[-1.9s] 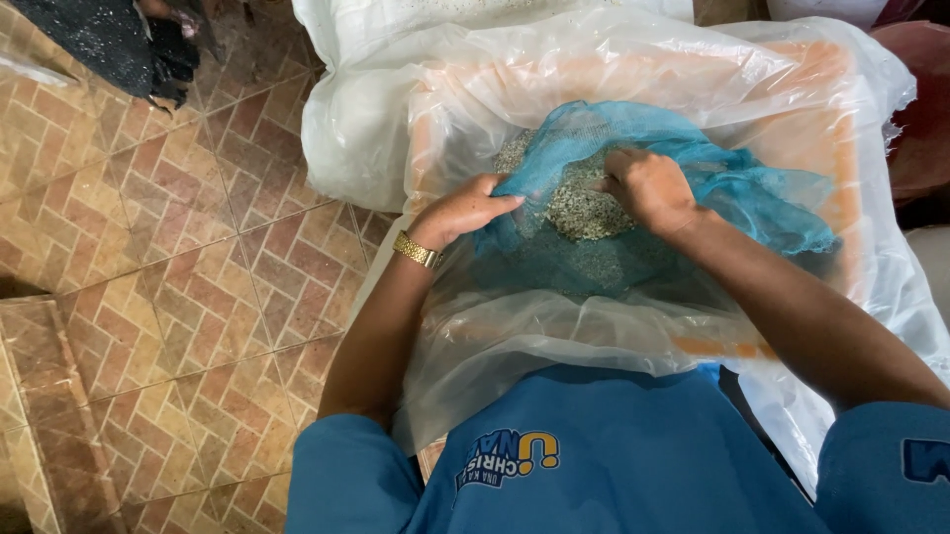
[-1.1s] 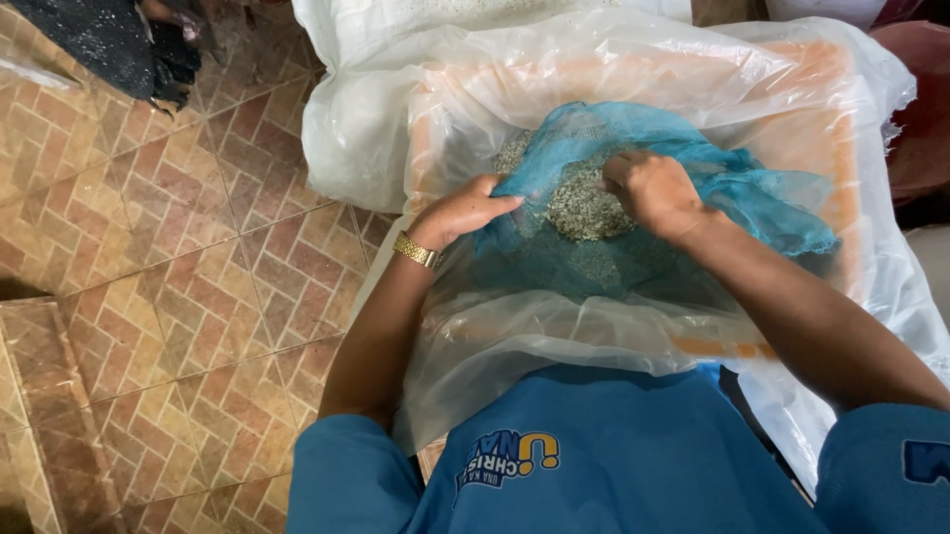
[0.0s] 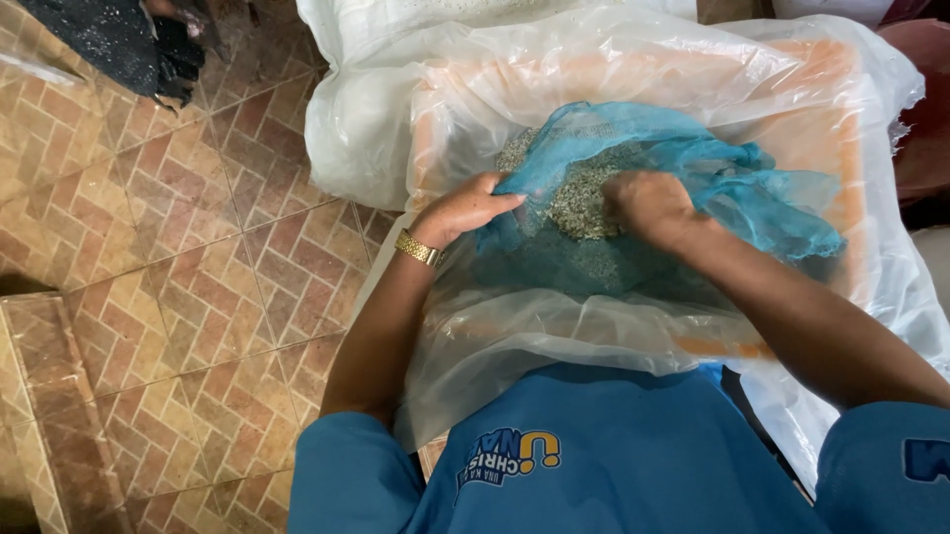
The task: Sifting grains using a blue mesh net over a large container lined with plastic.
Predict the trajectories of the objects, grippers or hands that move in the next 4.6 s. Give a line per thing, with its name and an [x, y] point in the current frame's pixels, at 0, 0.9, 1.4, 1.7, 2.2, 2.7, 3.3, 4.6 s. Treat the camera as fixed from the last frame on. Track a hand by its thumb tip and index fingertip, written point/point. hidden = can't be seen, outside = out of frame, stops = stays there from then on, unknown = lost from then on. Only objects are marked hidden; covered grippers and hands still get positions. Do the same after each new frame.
right hand: [610, 208]/[615, 205] [609, 215]/[611, 196] [618, 170]/[623, 174] [603, 180]/[622, 189] [602, 199]/[601, 192] [607, 181]/[621, 171] [630, 199]/[626, 199] [610, 180]/[640, 197]

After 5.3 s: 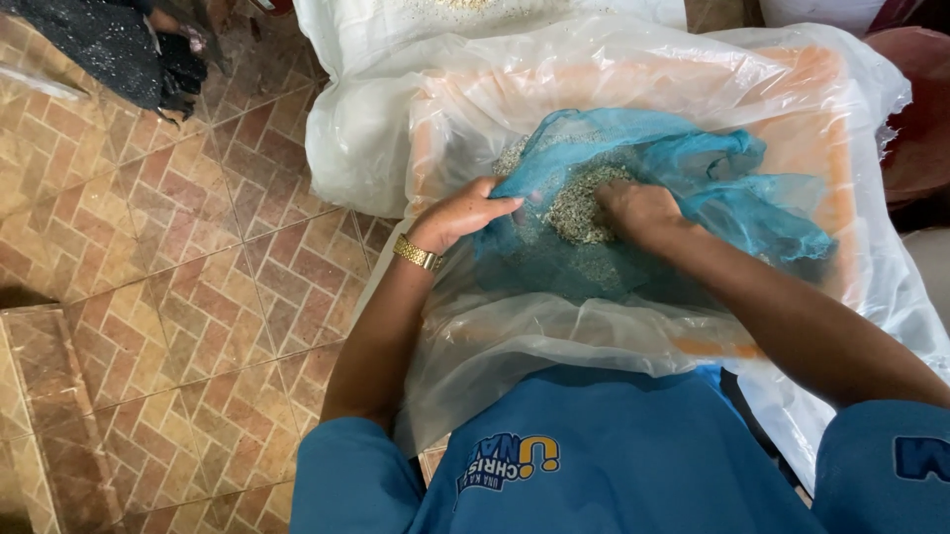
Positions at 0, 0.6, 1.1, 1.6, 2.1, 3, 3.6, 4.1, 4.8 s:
blue mesh net holding grains: [626, 197] [629, 197] [630, 209] [627, 222] [626, 220] [623, 218] stops
left hand: [524, 197]/[530, 188] [524, 195]/[530, 187] [524, 205]/[528, 181] [518, 219]/[526, 199] [516, 215]/[526, 198] stops
right hand: [603, 222]/[611, 206] [622, 171]/[638, 171] [610, 211]/[628, 176] [615, 182]/[632, 180] [602, 195]/[630, 196] [593, 183]/[603, 179] [591, 223]/[593, 204] [593, 181]/[603, 178] [559, 249]/[553, 234]

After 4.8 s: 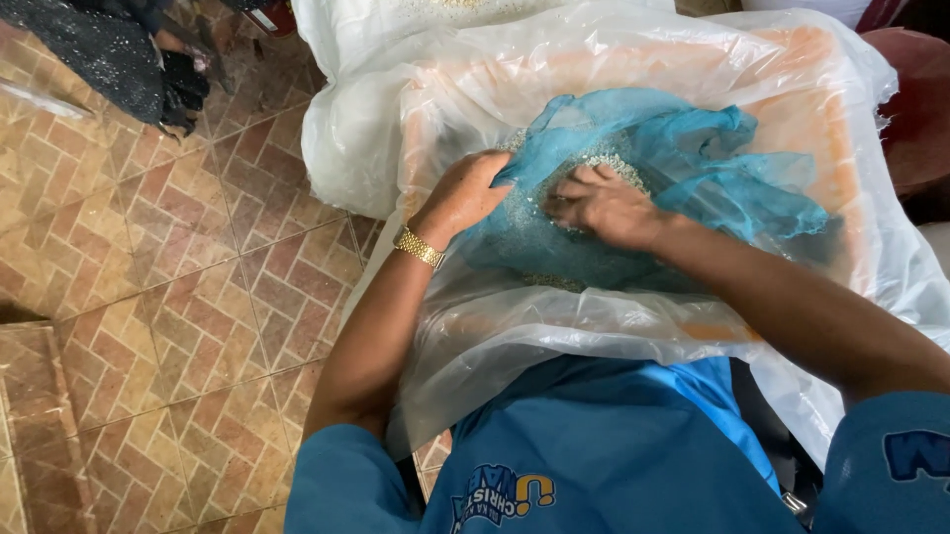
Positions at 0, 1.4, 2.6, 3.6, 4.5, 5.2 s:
blue mesh net holding grains: [620, 181] [620, 184] [615, 186] [623, 185] [584, 176] [607, 131]
left hand: [514, 183]/[518, 161] [514, 179]/[519, 159] [511, 181]/[517, 163] [509, 177]/[510, 151] [507, 205]/[499, 200] [513, 180]/[516, 171]
right hand: [560, 227]/[553, 214] [589, 175]/[599, 167] [602, 172]/[610, 163] [588, 190]/[586, 188] [708, 159]/[703, 160] [706, 96]/[691, 54]

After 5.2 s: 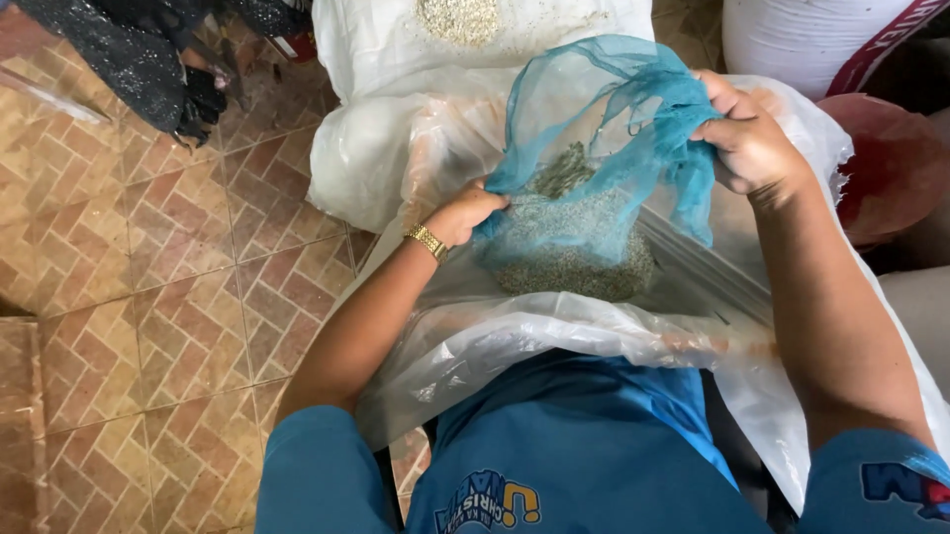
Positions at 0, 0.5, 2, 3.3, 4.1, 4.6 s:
blue mesh net holding grains: [597, 160] [578, 161] [564, 167] [569, 186] [574, 200] [570, 201]
left hand: [509, 201]/[512, 193] [508, 176]/[499, 173] [498, 150]/[474, 166] [512, 183]/[507, 191] [524, 205]/[539, 174] [531, 194]/[541, 159]
right hand: [684, 133]/[671, 96] [645, 168]/[622, 132] [623, 161]/[611, 140] [617, 182]/[594, 159] [590, 204]/[600, 194] [582, 209]/[586, 209]

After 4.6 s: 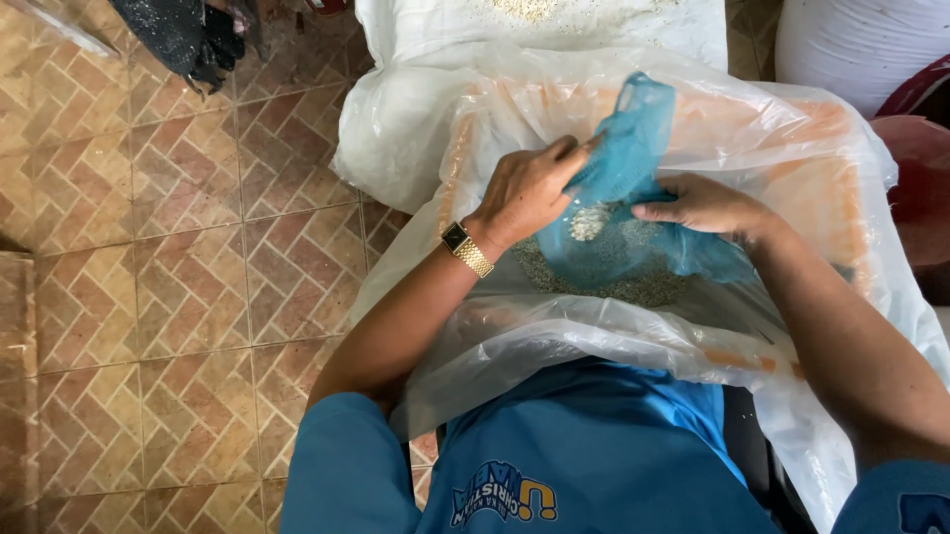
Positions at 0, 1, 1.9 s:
blue mesh net holding grains: [620, 199] [608, 190] [616, 163]
left hand: [583, 188]/[603, 152] [560, 145]/[566, 168] [554, 124]/[581, 116]
right hand: [630, 209]/[630, 208] [655, 202]/[641, 194] [666, 183]/[647, 164]

